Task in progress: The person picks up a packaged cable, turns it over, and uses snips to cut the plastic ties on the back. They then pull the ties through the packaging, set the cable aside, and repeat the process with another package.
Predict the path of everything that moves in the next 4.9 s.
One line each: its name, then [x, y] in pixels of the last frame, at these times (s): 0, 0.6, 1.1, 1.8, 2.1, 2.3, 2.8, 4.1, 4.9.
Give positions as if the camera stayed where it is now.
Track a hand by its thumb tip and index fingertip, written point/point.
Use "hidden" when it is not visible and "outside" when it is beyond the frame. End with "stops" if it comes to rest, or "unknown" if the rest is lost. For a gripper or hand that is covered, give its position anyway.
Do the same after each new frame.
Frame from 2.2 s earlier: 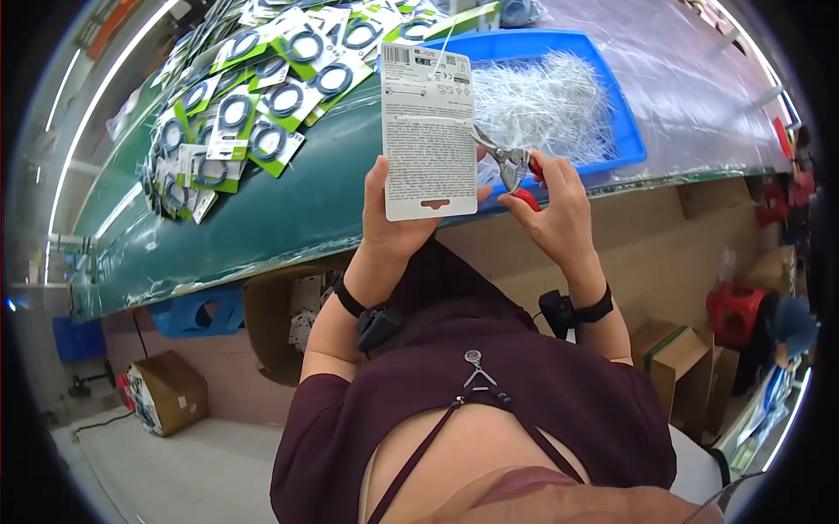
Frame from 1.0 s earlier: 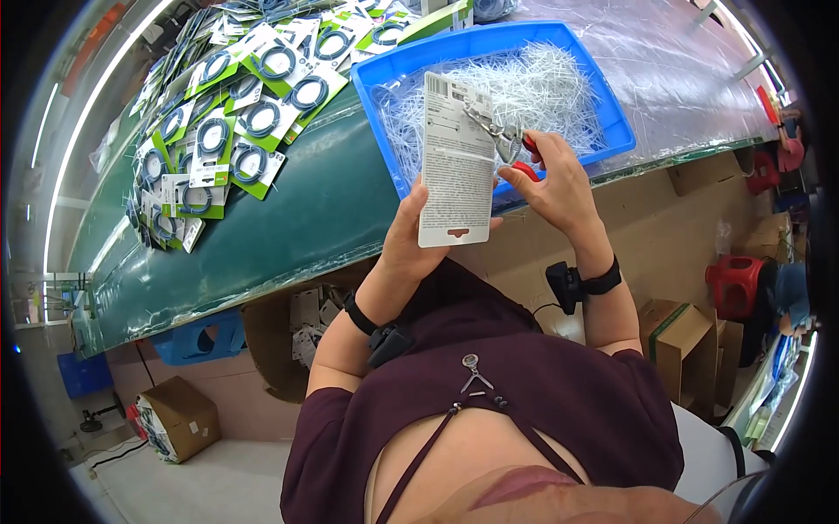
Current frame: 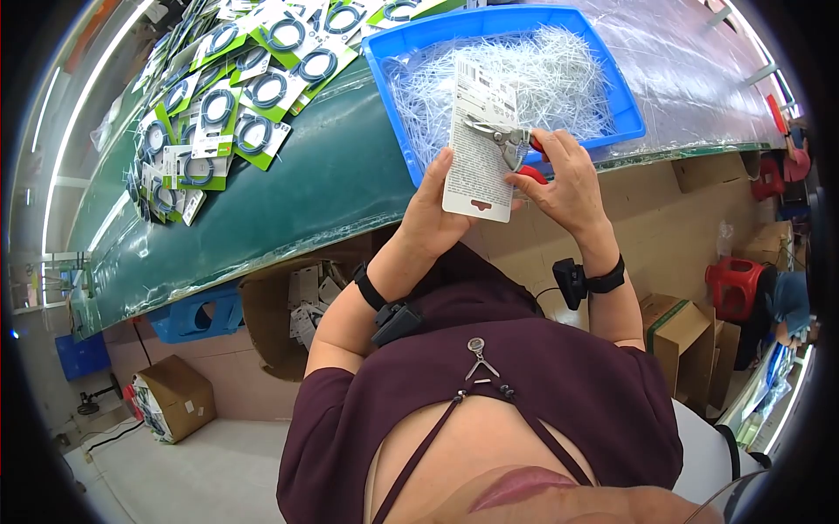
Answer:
red-handled metal snips: [514, 144] [562, 136] [536, 136] [549, 153] [589, 130] [541, 107] [510, 98] [507, 131] [510, 145]
blue cable on green-white card: [481, 138] [492, 123] [470, 128] [465, 134] [479, 139] [496, 114] [471, 118] [416, 116] [422, 125]
left hand: [445, 146]/[486, 132] [499, 168]/[448, 101] [461, 158]/[458, 121] [447, 167]/[455, 125] [454, 167]/[469, 126] [452, 159]/[473, 124] [435, 171]/[450, 134] [390, 157]/[393, 115] [388, 157]/[404, 121]
right hand: [510, 177]/[534, 132] [531, 170]/[530, 138] [521, 166]/[548, 119] [551, 187]/[570, 139] [541, 150]/[550, 121] [512, 120]/[527, 95] [486, 109]/[507, 81] [507, 166]/[526, 112] [516, 179]/[531, 129]

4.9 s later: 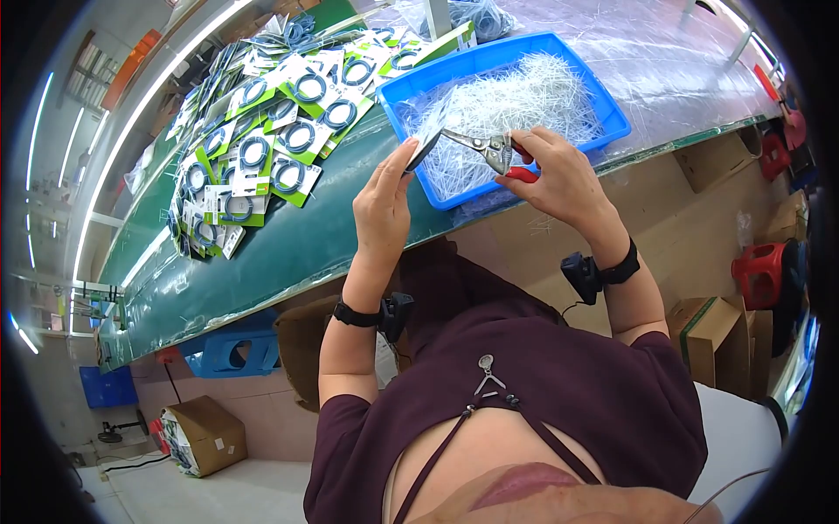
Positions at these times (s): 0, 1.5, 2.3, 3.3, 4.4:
red-handled metal snips: [498, 152] [495, 92] [541, 130] [491, 154] [531, 159]
blue cable on green-white card: [426, 144] [396, 207] hidden hidden hidden
blue cable on green-white card: [291, 177] [291, 177] [291, 177] [372, 152] [446, 124]
left hand: [404, 173]/[412, 141] [385, 226]/[376, 199] [261, 275]/[255, 268] [380, 142]/[405, 131] [469, 123]/[476, 113]
right hand: [508, 178]/[513, 136] [491, 114]/[493, 88] [557, 116]/[523, 109] [495, 182]/[497, 137] [529, 185]/[538, 156]

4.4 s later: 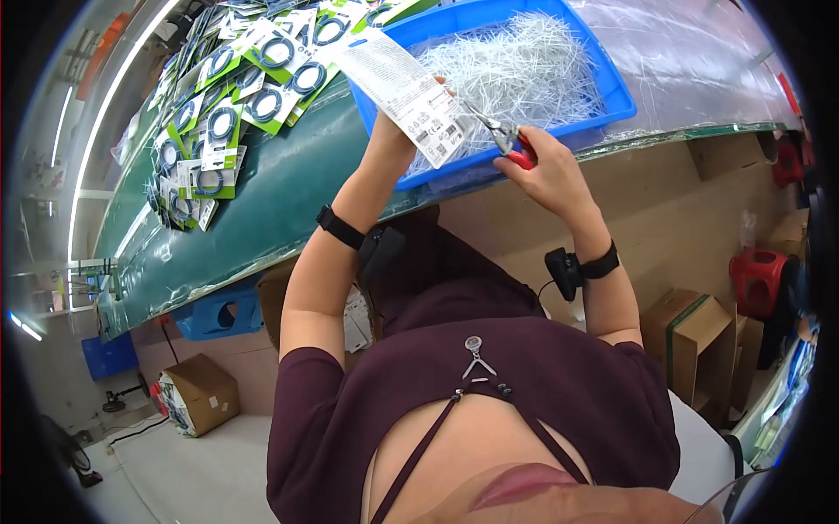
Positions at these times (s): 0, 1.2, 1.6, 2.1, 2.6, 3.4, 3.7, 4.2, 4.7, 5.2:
red-handled metal snips: [506, 139] [501, 150] [493, 154] [497, 161] [499, 164] [516, 156] [504, 152] [503, 147] [500, 143] [498, 107]
blue cable on green-white card: [404, 96] [419, 93] [434, 97] [438, 99] [442, 103] [425, 83] [420, 86] [408, 79] [439, 85] [403, 98]
left hand: [430, 95]/[442, 82] [449, 101]/[449, 80] [461, 109]/[458, 85] [460, 113]/[459, 90] [457, 113]/[451, 95] [418, 107]/[404, 89] [411, 106]/[391, 85] [421, 117]/[418, 100] [450, 130]/[425, 101] [433, 130]/[402, 101]
right hand: [501, 169]/[516, 135] [497, 178]/[513, 136] [487, 183]/[505, 137] [485, 195]/[498, 148] [489, 191]/[499, 152] [516, 181]/[537, 140] [507, 176]/[528, 135] [514, 170]/[528, 125] [513, 165]/[525, 126] [480, 128]/[492, 106]

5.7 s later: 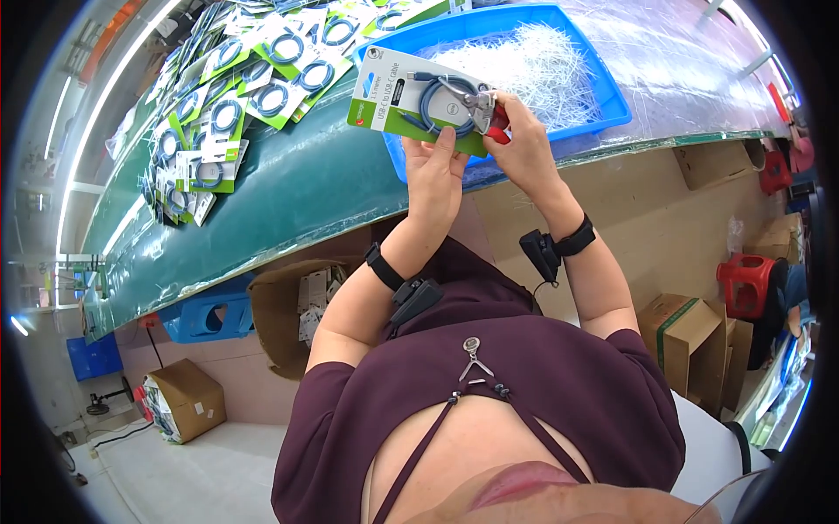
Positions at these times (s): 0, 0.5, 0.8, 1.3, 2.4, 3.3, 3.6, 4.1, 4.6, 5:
red-handled metal snips: [482, 109] [467, 84] [502, 82] [537, 98] [470, 126] [506, 143] [503, 155] [503, 164] [490, 157] [499, 155]
blue cable on green-white card: [422, 101] [232, 259] [289, 330] hidden hidden hidden hidden hidden hidden hidden
blue cable on green-white card: [271, 100] [271, 100] [271, 100] [276, 102] [395, 112] [425, 104] [425, 104] [428, 100] [436, 99] [450, 99]
left hand: [450, 129]/[428, 106] [252, 277]/[229, 267] [253, 312]/[232, 306] [268, 108]/[265, 123] [409, 95]/[438, 84] [441, 98]/[453, 83] [439, 91]/[452, 76] [446, 96]/[450, 73] [453, 100]/[450, 72] [451, 108]/[449, 87]
right hand: [487, 131]/[493, 95] [471, 105]/[472, 76] [485, 96]/[499, 77] [507, 110]/[528, 70] [470, 154]/[484, 114] [504, 164]/[519, 136] [499, 182]/[513, 141] [494, 191]/[508, 156] [481, 186]/[494, 146] [488, 181]/[499, 151]

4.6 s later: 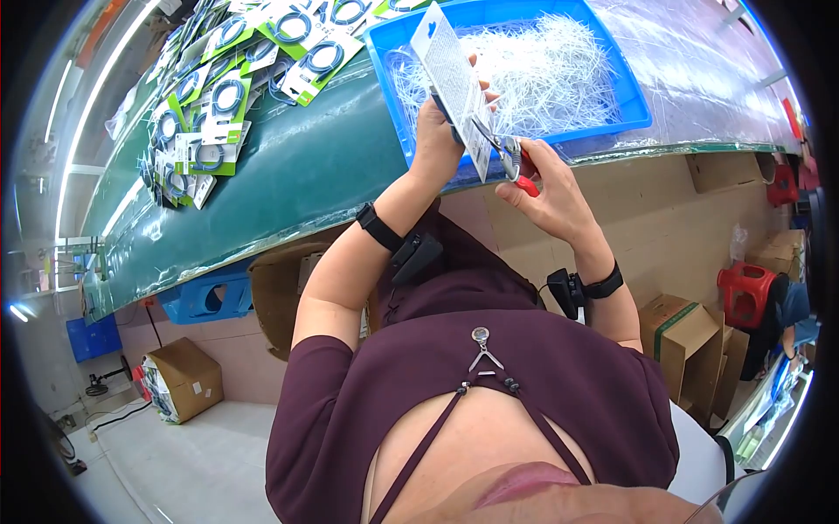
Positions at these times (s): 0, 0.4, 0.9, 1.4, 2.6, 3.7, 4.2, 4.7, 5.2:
red-handled metal snips: [509, 156] [517, 153] [543, 149] [543, 135] [516, 71] [606, 122] [567, 107] [493, 134] [512, 131]
blue cable on green-white card: [454, 89] [467, 89] [458, 65] [457, 63] [280, 138] hidden hidden hidden hidden
blue cable on green-white card: [323, 59] [323, 59] [323, 59] [323, 59] [323, 59] [321, 59] [326, 90] [385, 104] [442, 103]
left hand: [472, 92]/[470, 60] [469, 99]/[467, 77] [453, 90]/[442, 79] [461, 102]/[440, 83] [293, 163]/[283, 150] [330, 76]/[300, 56] [334, 109]/[302, 89] [336, 116]/[416, 86] [409, 120]/[469, 101]
right hand: [497, 186]/[513, 143] [505, 180]/[517, 148] [535, 171]/[561, 135] [551, 159]/[569, 116] [486, 82]/[500, 72] [641, 127]/[579, 111] [595, 120]/[534, 95] [495, 162]/[514, 116] [509, 157]/[529, 118]

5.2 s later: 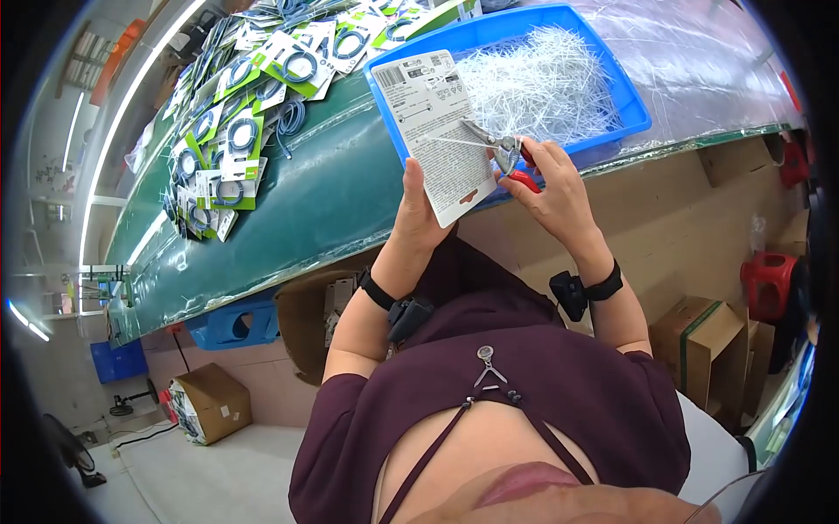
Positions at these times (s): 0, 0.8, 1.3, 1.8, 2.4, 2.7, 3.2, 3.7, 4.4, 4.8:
red-handled metal snips: [507, 153] [514, 139] [515, 142] [518, 150] [519, 179] [519, 177] [567, 162] [571, 152] [532, 178] [542, 195]
blue cable on green-white card: [435, 135] [468, 149] [473, 154] [479, 162] [488, 167] [487, 168] [507, 161] [496, 167] [473, 151] [479, 149]
left hand: [404, 156]/[463, 129] [439, 158]/[487, 142] [437, 163]/[491, 145] [447, 165]/[497, 154] [443, 164]/[502, 155] [444, 165]/[503, 157] [518, 201]/[489, 141] [482, 197]/[488, 174] [470, 188]/[467, 164] [467, 193]/[461, 167]
right hand: [506, 179]/[523, 138] [511, 166]/[531, 130] [509, 170]/[530, 134] [515, 174]/[534, 141] [522, 209]/[539, 163] [522, 206]/[536, 162] [543, 193]/[540, 157] [545, 176]/[564, 138] [527, 209]/[547, 162] [532, 227]/[551, 182]

